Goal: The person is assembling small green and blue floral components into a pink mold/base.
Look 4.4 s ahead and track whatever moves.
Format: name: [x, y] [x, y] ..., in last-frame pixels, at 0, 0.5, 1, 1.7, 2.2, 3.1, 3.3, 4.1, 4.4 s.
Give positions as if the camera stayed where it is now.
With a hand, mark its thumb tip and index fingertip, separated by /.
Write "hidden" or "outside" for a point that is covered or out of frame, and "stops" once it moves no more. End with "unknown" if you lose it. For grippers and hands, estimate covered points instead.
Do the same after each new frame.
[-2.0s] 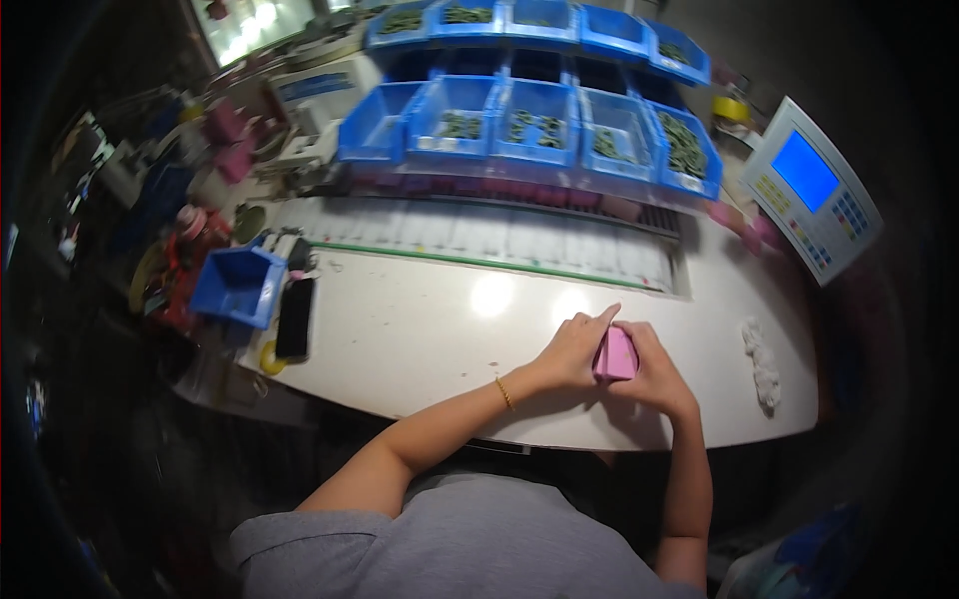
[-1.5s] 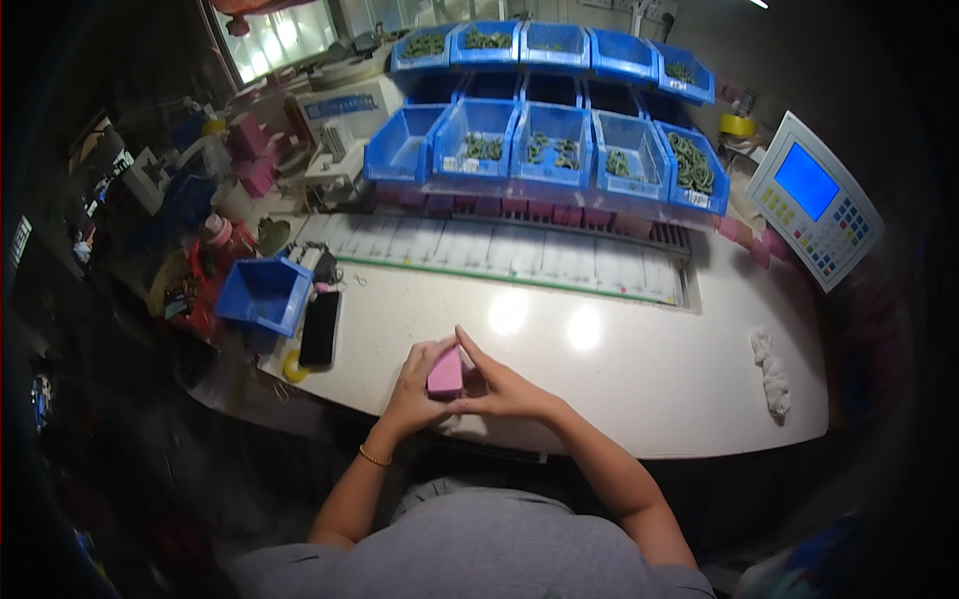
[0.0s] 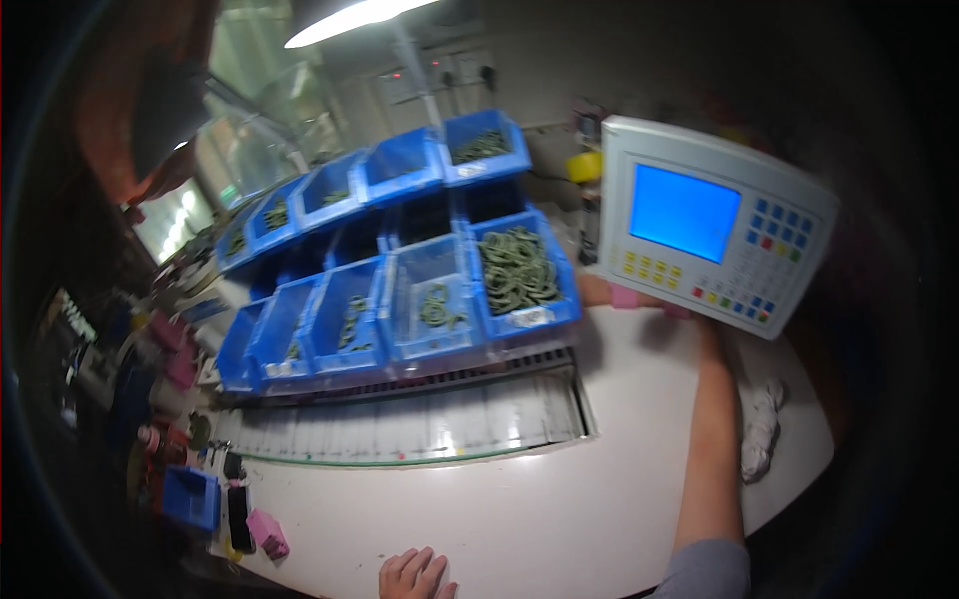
pink mold with blue lining: hidden [704, 380] [419, 573] [408, 587] [415, 592] [386, 553] [392, 556] [380, 566] [380, 566]
thin rubber band: hidden hidden hidden [412, 573] [422, 582] [478, 557] [489, 551] stops
left hand: [452, 587]/[439, 561] [472, 589]/[455, 554] [454, 588]/[418, 535] outside/[417, 543] outside/[436, 556] [428, 568]/[399, 526] [433, 578]/[403, 525] [411, 386]/[383, 358] [407, 381]/[392, 364]
right hand: [684, 278]/[700, 266] [692, 382]/[729, 359] [433, 574]/[447, 535] [432, 586]/[432, 572] [458, 596]/[455, 593] [491, 546]/[499, 542] [523, 516]/[534, 493] [550, 340]/[575, 306] [560, 355]/[570, 332]

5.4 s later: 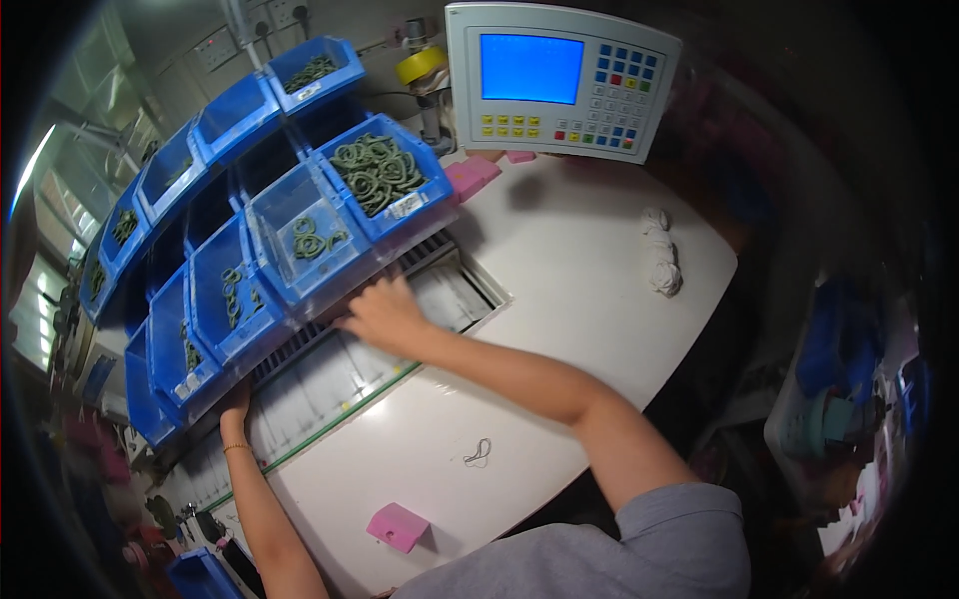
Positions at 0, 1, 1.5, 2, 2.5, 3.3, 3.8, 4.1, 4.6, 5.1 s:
pink mold with blue lining: [397, 527] [397, 527] [397, 527] [397, 527] [397, 527] [397, 527] [427, 531] [416, 546] [414, 555] [422, 547]
row of pink and tan molds: hidden hidden hidden [551, 285] [405, 406] [356, 436] stops
left hand: [246, 367]/[231, 358] [528, 172]/[517, 155] [545, 177]/[529, 161] [590, 303]/[558, 262] [424, 424]/[388, 369] [437, 531]/[364, 497] [451, 530]/[414, 491] [418, 552]/[382, 517] [446, 541]/[404, 526] [455, 533]/[416, 518]
right hand: [343, 325]/[344, 293] [543, 147]/[549, 131] [557, 157]/[559, 141] [574, 257]/[565, 240] [421, 422]/[402, 364] [549, 415]/[537, 385] [445, 539]/[411, 489] [439, 546]/[426, 508] [446, 563]/[412, 532] [454, 549]/[430, 518]

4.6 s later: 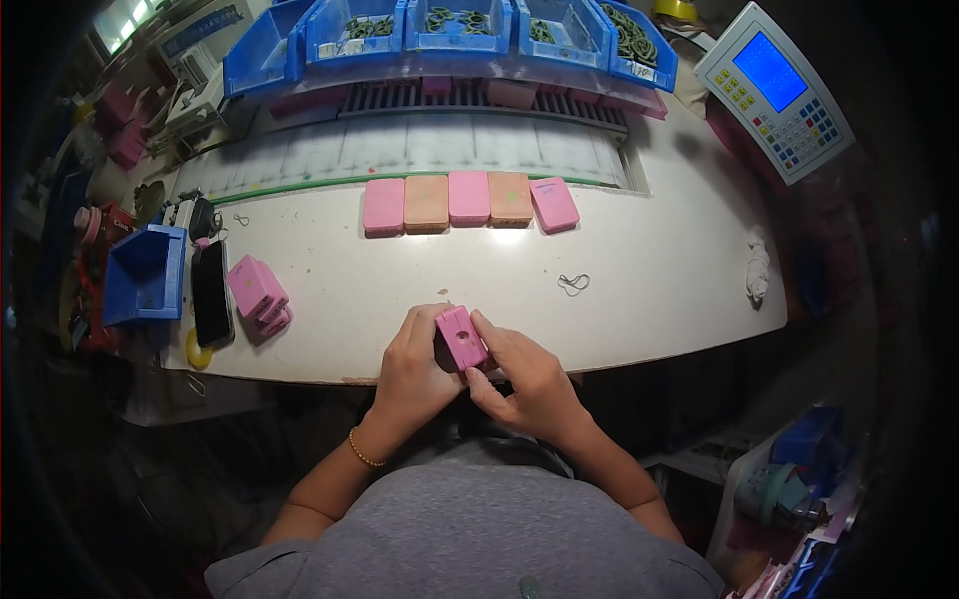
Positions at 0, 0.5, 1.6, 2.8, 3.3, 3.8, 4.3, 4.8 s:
pink mold with blue lining: [462, 338] [478, 334] [479, 331] [468, 328] [502, 324] [504, 323] [471, 327] [487, 331]
green wax flower piece: hidden hidden hidden [457, 329] [502, 325] [506, 332] [462, 337] [482, 333]
left hand: [473, 357]/[452, 312] [489, 353]/[471, 309] [487, 362]/[461, 312] [440, 327]/[435, 294] [483, 320]/[475, 274] [488, 324]/[479, 278] [442, 343]/[422, 292] [471, 346]/[449, 291]
right hand: [470, 375]/[474, 313] [488, 365]/[502, 310] [495, 346]/[515, 298] [505, 349]/[502, 328] [516, 327]/[514, 298] [521, 314]/[502, 320] [480, 340]/[481, 343] [506, 329]/[491, 307]

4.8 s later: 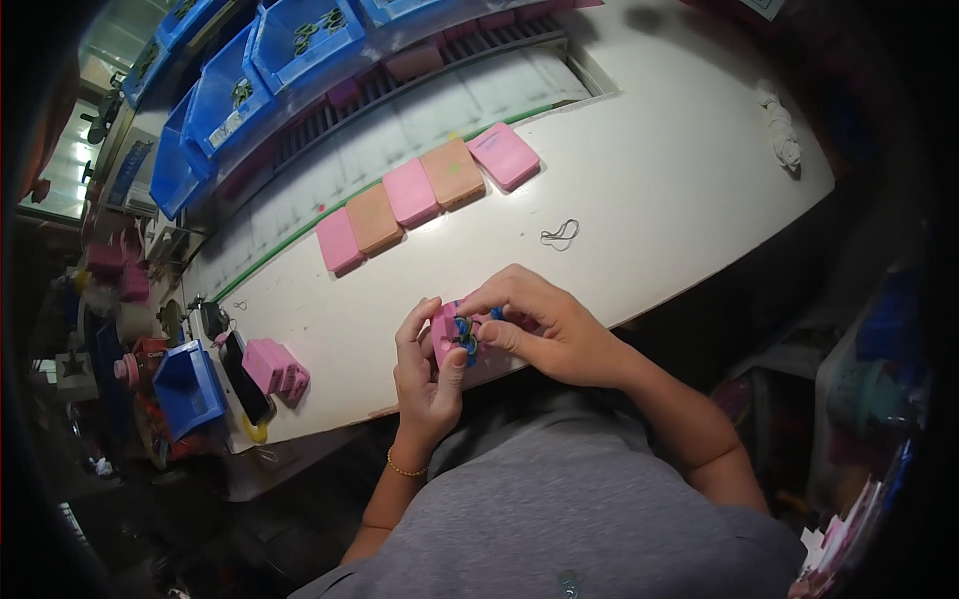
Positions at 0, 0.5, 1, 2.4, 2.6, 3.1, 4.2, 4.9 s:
pink mold with blue lining: [469, 332] [471, 323] [464, 318] [474, 321] [472, 320] [464, 311] [478, 308] [479, 312]
green wax flower piece: [468, 335] [456, 334] [450, 329] [476, 332] [474, 328] [461, 311] [472, 304] [486, 312]
left hand: [464, 350]/[428, 299] [438, 349]/[415, 309] [415, 311]/[421, 314] [435, 299]/[465, 317] [431, 290]/[472, 309] [418, 274]/[467, 292] [437, 275]/[473, 297] [480, 297]/[476, 324]
right hand: [482, 328]/[462, 307] [497, 311]/[482, 275] [476, 319]/[470, 295] [486, 322]/[470, 312] [484, 316]/[475, 306] [469, 310]/[486, 315] [475, 328]/[496, 332] [488, 301]/[483, 295]

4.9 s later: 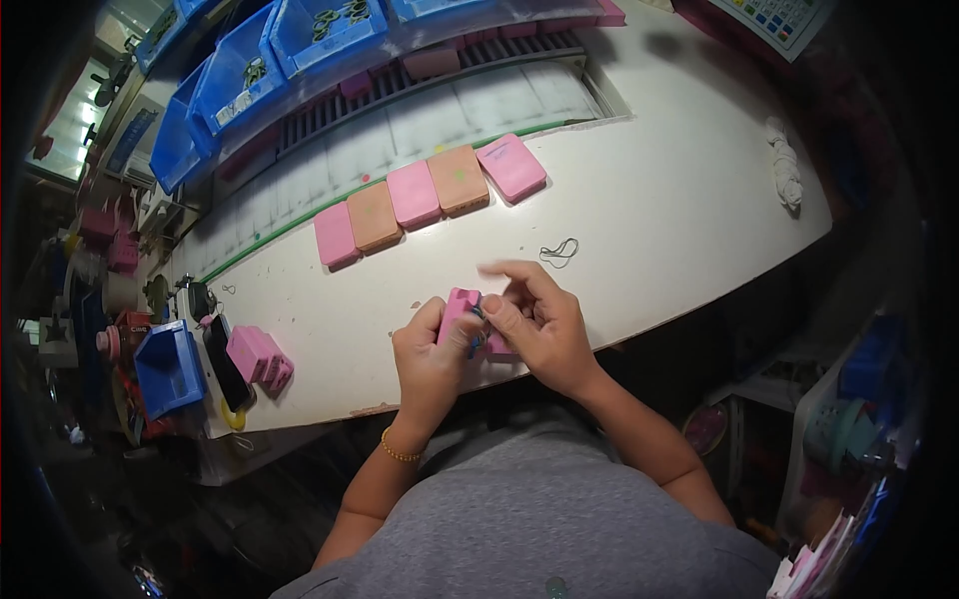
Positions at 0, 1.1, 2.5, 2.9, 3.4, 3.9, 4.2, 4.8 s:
pink mold with blue lining: [472, 322] [469, 338] [438, 321] [432, 304] [430, 316] [431, 317] [433, 315] [466, 322]
green wax flower piece: [479, 322] [473, 340] [445, 323] [438, 311] [433, 318] [434, 319] [435, 317] [500, 261]
left hand: [475, 306]/[467, 333] [477, 364]/[461, 336] [436, 330]/[432, 311] [424, 275]/[408, 281] [400, 275]/[427, 291] [397, 275]/[430, 292] [401, 273]/[431, 291] [436, 287]/[426, 320]
right hand: [483, 312]/[478, 305] [457, 312]/[461, 303] [461, 327]/[475, 321] [448, 313]/[470, 314] [444, 322]/[461, 323] [442, 322]/[453, 325] [440, 326]/[459, 326] [505, 269]/[494, 283]

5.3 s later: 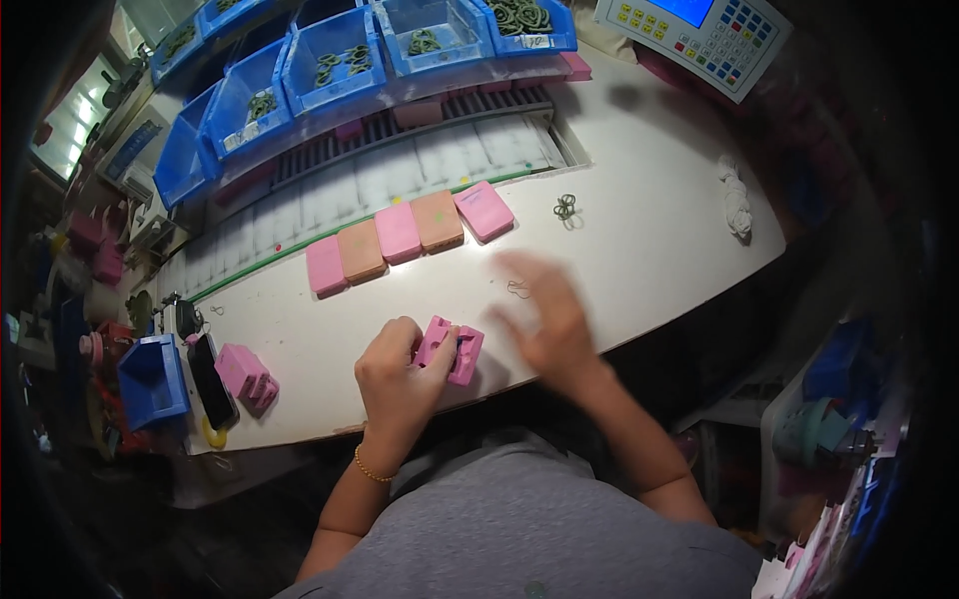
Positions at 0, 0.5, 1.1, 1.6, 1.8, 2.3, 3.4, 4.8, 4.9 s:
pink mold with blue lining: [451, 350] [437, 348] [454, 360] [476, 363] [477, 362] [478, 346] [455, 363] [471, 356] [473, 354]
white cloth powder pouch: [734, 198] [734, 198] [734, 198] [704, 212] [611, 329] [523, 413] [647, 270] [621, 246] [592, 300]
left hand: [447, 330]/[415, 350] [416, 336]/[386, 303] [477, 421]/[418, 309] [489, 418]/[448, 317] [489, 416]/[447, 315] [493, 408]/[445, 310] [450, 391]/[446, 375] [492, 414]/[493, 352] [488, 410]/[494, 350]
right hand: [501, 302]/[516, 258] [479, 399]/[473, 380] [686, 211]/[702, 182] [710, 223]/[704, 180] [636, 373]/[607, 355] [537, 439]/[497, 427] [458, 338]/[423, 302] [628, 270]/[626, 224] [607, 322]/[599, 281]

